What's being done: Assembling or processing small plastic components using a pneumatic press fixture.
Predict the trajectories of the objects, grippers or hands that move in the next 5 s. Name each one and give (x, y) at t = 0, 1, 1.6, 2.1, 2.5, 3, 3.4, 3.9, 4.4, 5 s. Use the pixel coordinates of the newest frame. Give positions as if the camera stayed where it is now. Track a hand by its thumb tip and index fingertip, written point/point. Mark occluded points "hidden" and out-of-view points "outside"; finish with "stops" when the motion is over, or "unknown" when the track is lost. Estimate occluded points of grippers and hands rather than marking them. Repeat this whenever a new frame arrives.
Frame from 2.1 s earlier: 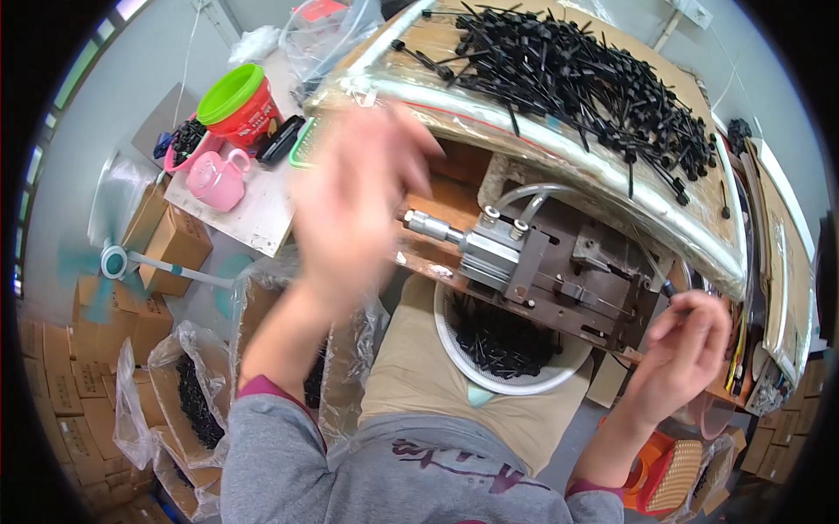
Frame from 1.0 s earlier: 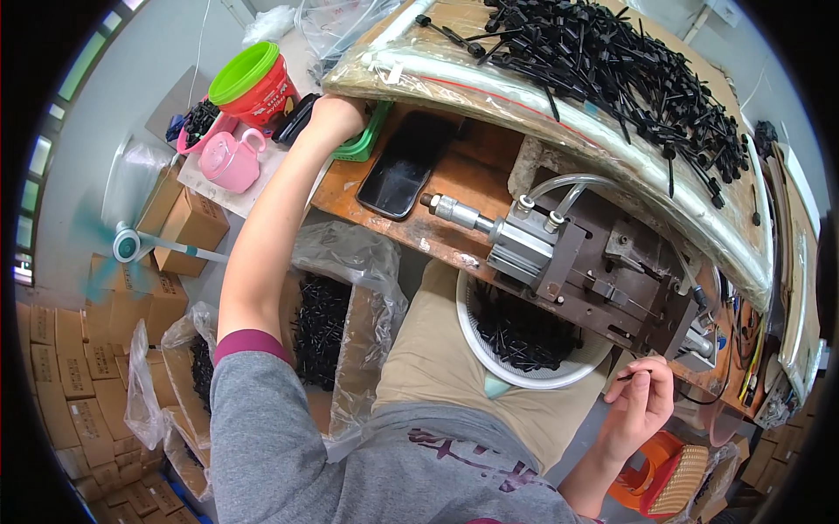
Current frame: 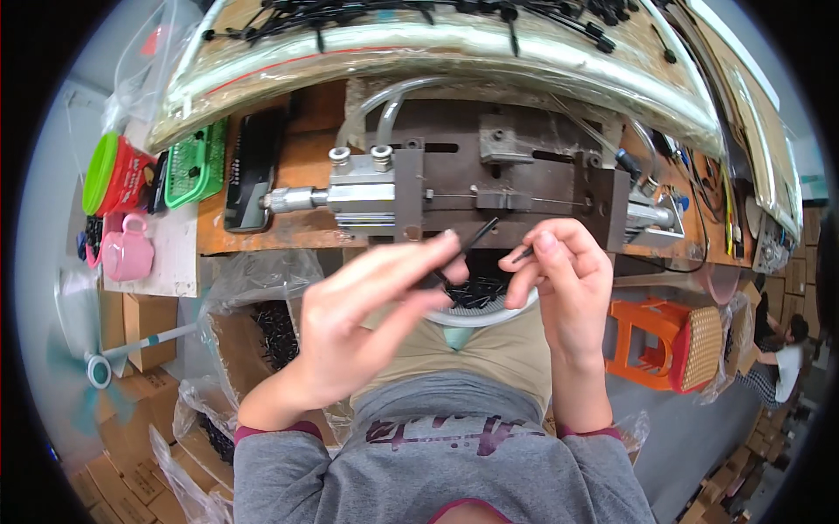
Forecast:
black mascara wand: (467, 246) (519, 292) (494, 209) (507, 184) (506, 184) hidden hidden hidden hidden hidden
bunch of black mascara wands: hidden hidden hidden hidden outside (580, 157) (576, 213) (472, 244) (440, 264) (433, 289)
black mascara wand: hidden hidden hidden hidden hidden hidden hidden hidden (523, 248) (506, 199)
left hand: (431, 303)/(450, 242) (489, 356)/(499, 328) (488, 306)/(494, 273) (506, 271)/(506, 249) (499, 271)/(502, 251) (561, 297)/(507, 132) (526, 265)/(523, 201) (505, 253)/(519, 276) (459, 274)/(469, 308) (424, 257)/(480, 232)
right hand: (544, 238)/(526, 235) (549, 243)/(527, 252) (605, 161)/(610, 137) (569, 15)/outside (594, 0)/outside (573, 134)/(560, 140) (583, 192)/(560, 195) (503, 312)/(521, 275) (512, 297)/(525, 274) (503, 284)/(500, 255)

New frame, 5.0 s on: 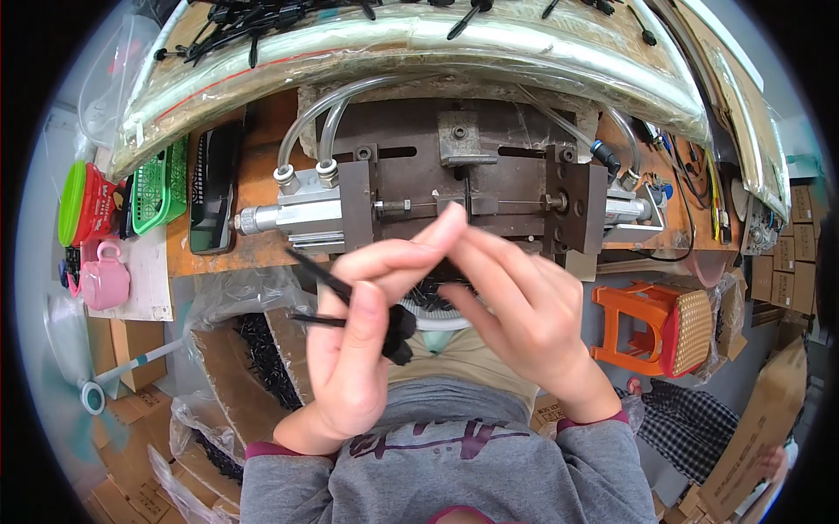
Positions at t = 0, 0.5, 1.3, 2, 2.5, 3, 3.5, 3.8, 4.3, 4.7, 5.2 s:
bunch of black mascara wands: (380, 321) (387, 303) (429, 294) hidden hidden hidden hidden hidden hidden hidden hidden
black mascara wand: hidden (480, 244) (465, 216) hidden hidden hidden hidden hidden hidden hidden hidden
black mascara wand: hidden hidden hidden (466, 197) (462, 215) hidden hidden hidden hidden hidden hidden
black mascara wand: hidden hidden hidden (384, 286) (411, 238) (458, 195) (465, 189) (463, 187) hidden hidden hidden
bunch of black mascara wands: hidden hidden hidden hidden hidden hidden hidden hidden outside (580, 155) (543, 228)
left hand: (364, 290)/(431, 250) (414, 294)/(451, 253) (436, 291)/(485, 297) (436, 341)/(415, 221) (433, 309)/(427, 267) (463, 288)/(461, 265) (468, 281)/(467, 257) (466, 281)/(467, 259) (489, 323)/(490, 265) (492, 266)/(523, 219) (497, 336)/(513, 302)
right hand: (469, 296)/(463, 266) (491, 317)/(485, 286) (471, 369)/(457, 334) (465, 279)/(472, 259) (603, 51)/(600, 29) outside (563, 4)/outside (560, 9)/outside outside (577, 127)/(510, 145) (554, 194)/(537, 177)

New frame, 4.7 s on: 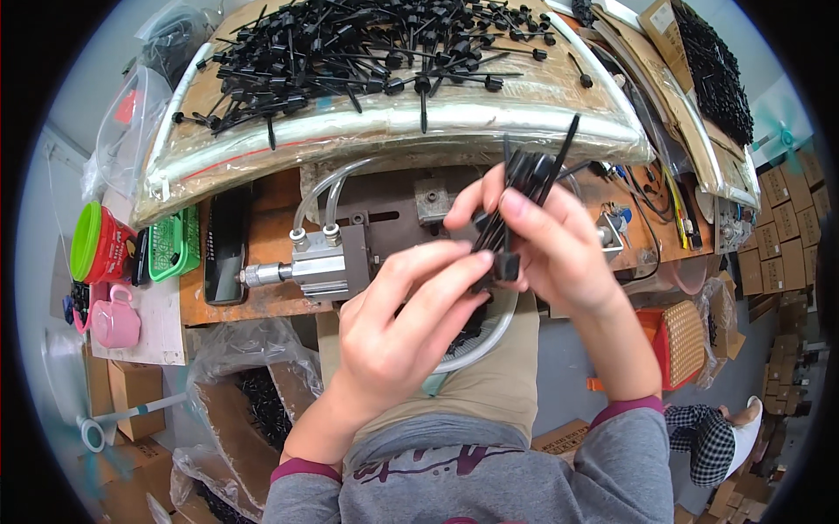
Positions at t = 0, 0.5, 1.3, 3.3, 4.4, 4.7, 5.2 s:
bunch of black mascara wands: (518, 203) (502, 262) (573, 228) (553, 290) (535, 302) (529, 295) hidden
black mascara wand: hidden hidden hidden (456, 274) (448, 260) (445, 247) hidden
left hand: (465, 295)/(480, 254) (477, 353)/(484, 320) (456, 337)/(451, 314) (458, 344)/(462, 314) (453, 329)/(451, 305) (450, 318)/(450, 296) (458, 344)/(466, 310)
right hand: (511, 184)/(467, 204) (507, 235)/(494, 224) (575, 220)/(575, 208) (534, 279)/(529, 273) (504, 314)/(506, 287) (494, 334)/(511, 313) (509, 291)/(500, 293)

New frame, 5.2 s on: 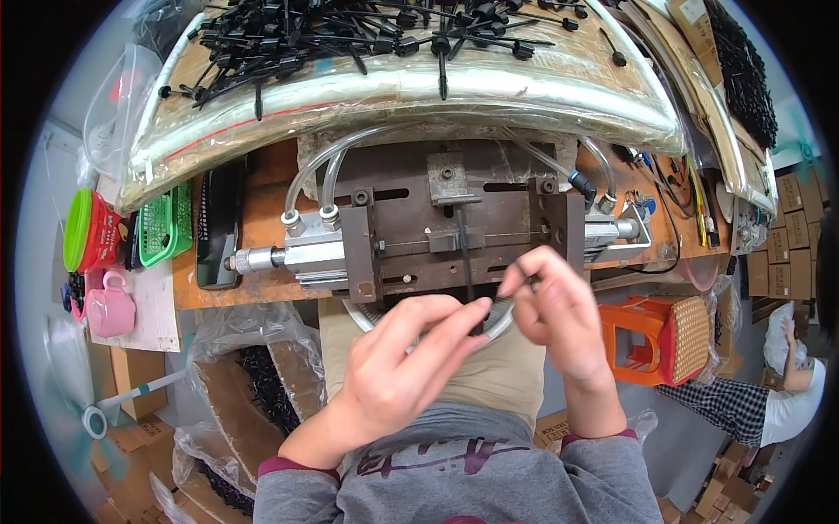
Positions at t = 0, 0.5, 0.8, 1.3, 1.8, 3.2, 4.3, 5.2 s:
black mascara wand: (468, 272) (456, 232) (456, 251) hidden hidden hidden hidden hidden
black mascara wand: (522, 275) (578, 264) (515, 255) (460, 235) (458, 224) hidden hidden hidden
bunch of black mascara wands: hidden hidden hidden hidden (528, 19) (569, 272) (552, 301) (580, 281)
left hand: (468, 343)/(479, 310) (459, 312)/(461, 287) (479, 333)/(489, 302) (462, 319)/(462, 297) (464, 307)/(461, 290) (461, 311)/(461, 287) (492, 347)/(488, 311) (461, 326)/(461, 302)
right hand: (528, 289)/(518, 290) (566, 272)/(554, 272) (507, 257)/(501, 267) (507, 22)/(475, 4) (543, 23)/(527, 1) (565, 254)/(548, 259) (559, 283)/(539, 302) (599, 263)/(581, 256)

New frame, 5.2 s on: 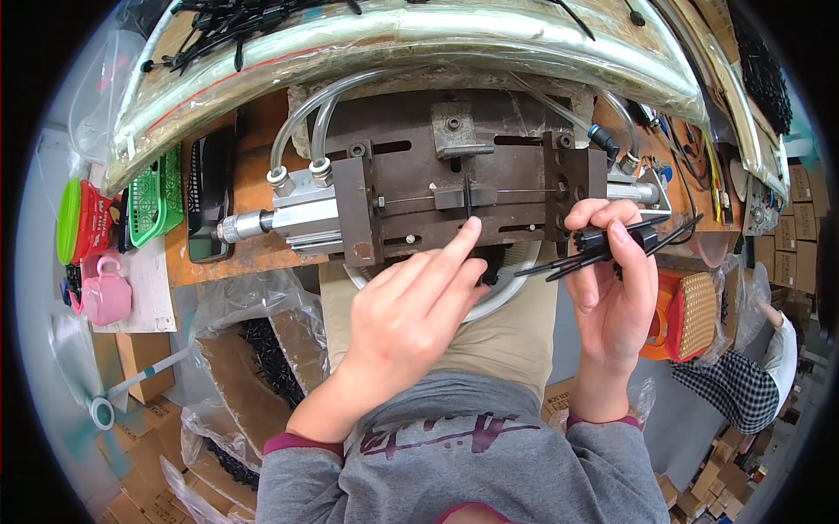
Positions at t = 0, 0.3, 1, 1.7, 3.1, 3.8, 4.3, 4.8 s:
bunch of black mascara wands: (603, 245) (601, 260) (580, 250) (531, 304) hidden hidden hidden hidden
black mascara wand: hidden hidden hidden hidden (619, 289) (624, 287) (584, 282) (592, 271)
left hand: (471, 291)/(471, 265) (470, 272)/(471, 249) (472, 292)/(476, 263) (521, 333)/(520, 284) (461, 287)/(471, 257) (461, 457)/(433, 474) (455, 523)/(424, 518) outside
right hand: (624, 227)/(604, 218) (611, 236)/(595, 234) (590, 238)/(567, 224) (525, 277)/(530, 238) (595, 250)/(562, 249) (653, 289)/(585, 314) (589, 293)/(538, 288) (566, 309)/(597, 284)

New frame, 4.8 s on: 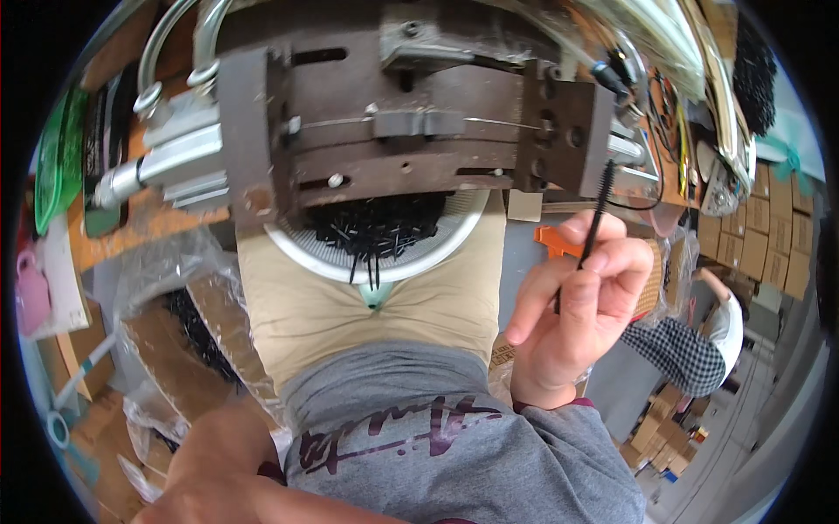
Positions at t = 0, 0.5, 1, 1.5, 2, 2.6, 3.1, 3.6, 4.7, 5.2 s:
black mascara wand: (590, 236) (563, 207) (575, 194) (480, 195) (412, 134) (404, 117) hidden hidden hidden hidden
bunch of black mascara wands: hidden hidden hidden hidden hidden hidden hidden hidden (599, 125) (509, 160)
pair of black mascara wands: hidden hidden hidden hidden hidden hidden hidden hidden (313, 208) (412, 339)
right hand: (547, 282)/(587, 251) (525, 318)/(560, 199) (504, 276)/(554, 182) (429, 272)/(437, 232) (428, 237)/(412, 197) (437, 189)/(439, 128) unknown

